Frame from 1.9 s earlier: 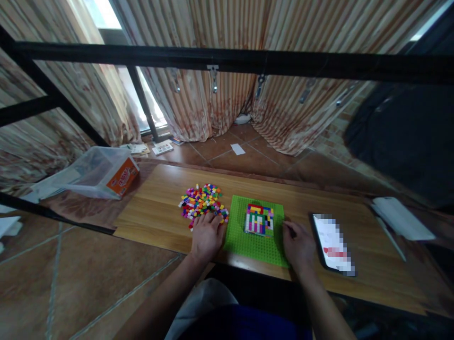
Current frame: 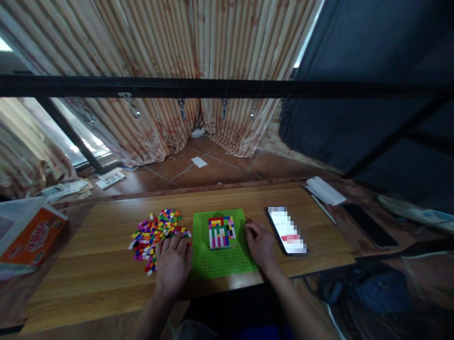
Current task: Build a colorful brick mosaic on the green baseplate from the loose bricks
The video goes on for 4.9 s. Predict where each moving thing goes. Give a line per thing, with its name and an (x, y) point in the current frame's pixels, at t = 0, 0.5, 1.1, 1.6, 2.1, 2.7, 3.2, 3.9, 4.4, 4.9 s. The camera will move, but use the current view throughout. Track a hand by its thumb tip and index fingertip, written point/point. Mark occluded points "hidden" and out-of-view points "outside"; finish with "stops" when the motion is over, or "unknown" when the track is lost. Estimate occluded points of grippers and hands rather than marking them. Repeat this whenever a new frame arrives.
small cream brick: hidden hidden hidden hidden hidden hidden hidden (186, 229) (182, 237) (183, 233)
left hand: (189, 244)/(191, 243) (207, 231)/(211, 231) (219, 224)/(222, 226) (219, 224)/(220, 226) (218, 227)/(223, 227) (216, 235)/(220, 225) (183, 242)/(187, 234) (186, 231)/(188, 231) (189, 234)/(191, 234) (182, 233)/(187, 232)

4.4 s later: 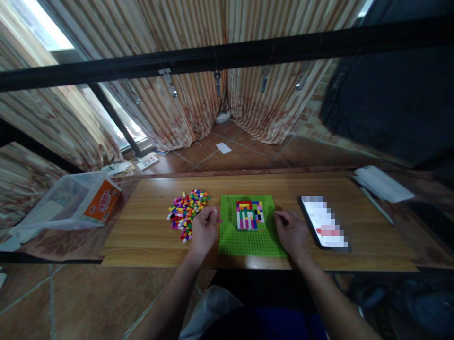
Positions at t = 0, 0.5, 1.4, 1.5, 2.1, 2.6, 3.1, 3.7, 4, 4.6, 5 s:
small cream brick: (211, 214) (211, 211) (240, 207) (242, 206) (244, 206) hidden hidden hidden hidden hidden hidden
left hand: (217, 212)/(219, 213) (210, 211)/(214, 210) (239, 208)/(242, 209) (242, 208)/(245, 209) (243, 208)/(244, 205) (242, 214)/(248, 209) (242, 215)/(247, 209) (226, 230)/(232, 220) (205, 231)/(210, 224) (221, 218)/(225, 218) (240, 210)/(243, 213)

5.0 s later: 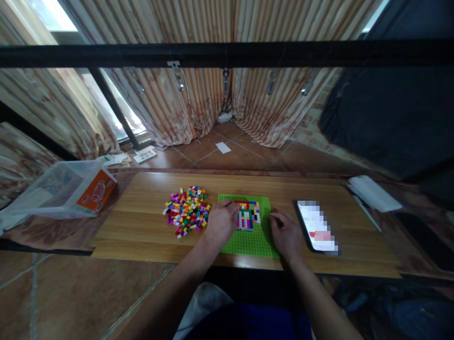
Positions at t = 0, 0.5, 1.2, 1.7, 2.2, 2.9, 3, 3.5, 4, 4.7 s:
small pale pink brick: hidden hidden hidden hidden hidden hidden hidden (181, 235) (181, 233) (228, 214)
left hand: (237, 209)/(240, 212) (238, 207)/(238, 207) (234, 209)/(239, 208) (235, 214)/(242, 207) (235, 216)/(242, 207) (224, 218)/(229, 208) (211, 220)/(214, 211) (179, 239)/(180, 232) (180, 236)/(183, 232) (226, 215)/(232, 214)

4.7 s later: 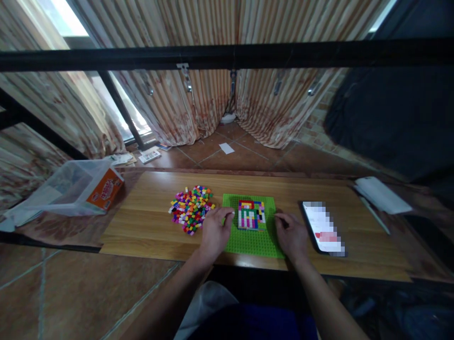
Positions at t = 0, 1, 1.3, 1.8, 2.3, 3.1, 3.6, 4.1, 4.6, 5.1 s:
small pale pink brick: (233, 213) (240, 206) (240, 206) (240, 206) hidden hidden hidden hidden hidden hidden
left hand: (231, 214)/(236, 214) (244, 208)/(240, 200) (246, 208)/(244, 199) (246, 209)/(245, 201) (215, 226)/(220, 217) (207, 222)/(210, 219) (204, 217)/(203, 211) (201, 212)/(200, 212) stops

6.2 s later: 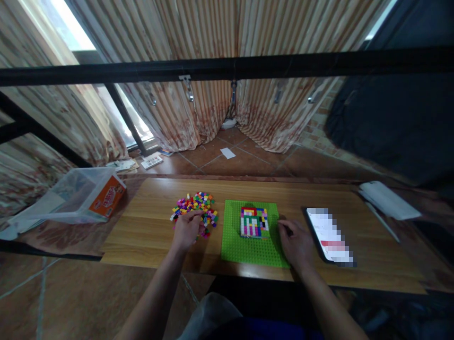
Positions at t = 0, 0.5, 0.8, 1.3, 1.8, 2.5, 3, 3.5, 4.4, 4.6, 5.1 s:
small yellow brick: (202, 216) (225, 214) (239, 211) (243, 213) (244, 212) hidden hidden hidden hidden hidden hidden
small green brick: hidden hidden hidden hidden hidden hidden hidden hidden hidden (225, 217) (246, 216)
left hand: (202, 216)/(205, 213) (231, 216)/(228, 215) (240, 215)/(240, 214) (245, 216)/(245, 216) (246, 214)/(241, 210) (240, 211)/(240, 206) (236, 213)/(238, 209) (191, 239)/(195, 235) (201, 221)/(205, 222) (224, 220)/(229, 221) (246, 216)/(250, 219)

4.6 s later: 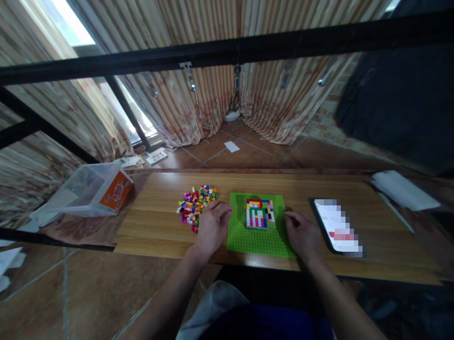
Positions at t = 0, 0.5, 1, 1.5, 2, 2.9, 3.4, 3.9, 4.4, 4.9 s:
small green brick: (231, 209) (252, 207) (250, 206) hidden hidden hidden hidden hidden hidden hidden
small red brick: hidden hidden hidden hidden hidden (220, 206) (255, 203) (257, 203) hidden hidden
left hand: (230, 211)/(235, 212) (251, 208)/(255, 210) (248, 208)/(249, 199) (250, 208)/(249, 199) (204, 209)/(205, 202) (220, 209)/(221, 208) (251, 208)/(258, 208) (254, 208)/(259, 211) (251, 208)/(251, 197) (253, 209)/(253, 199)

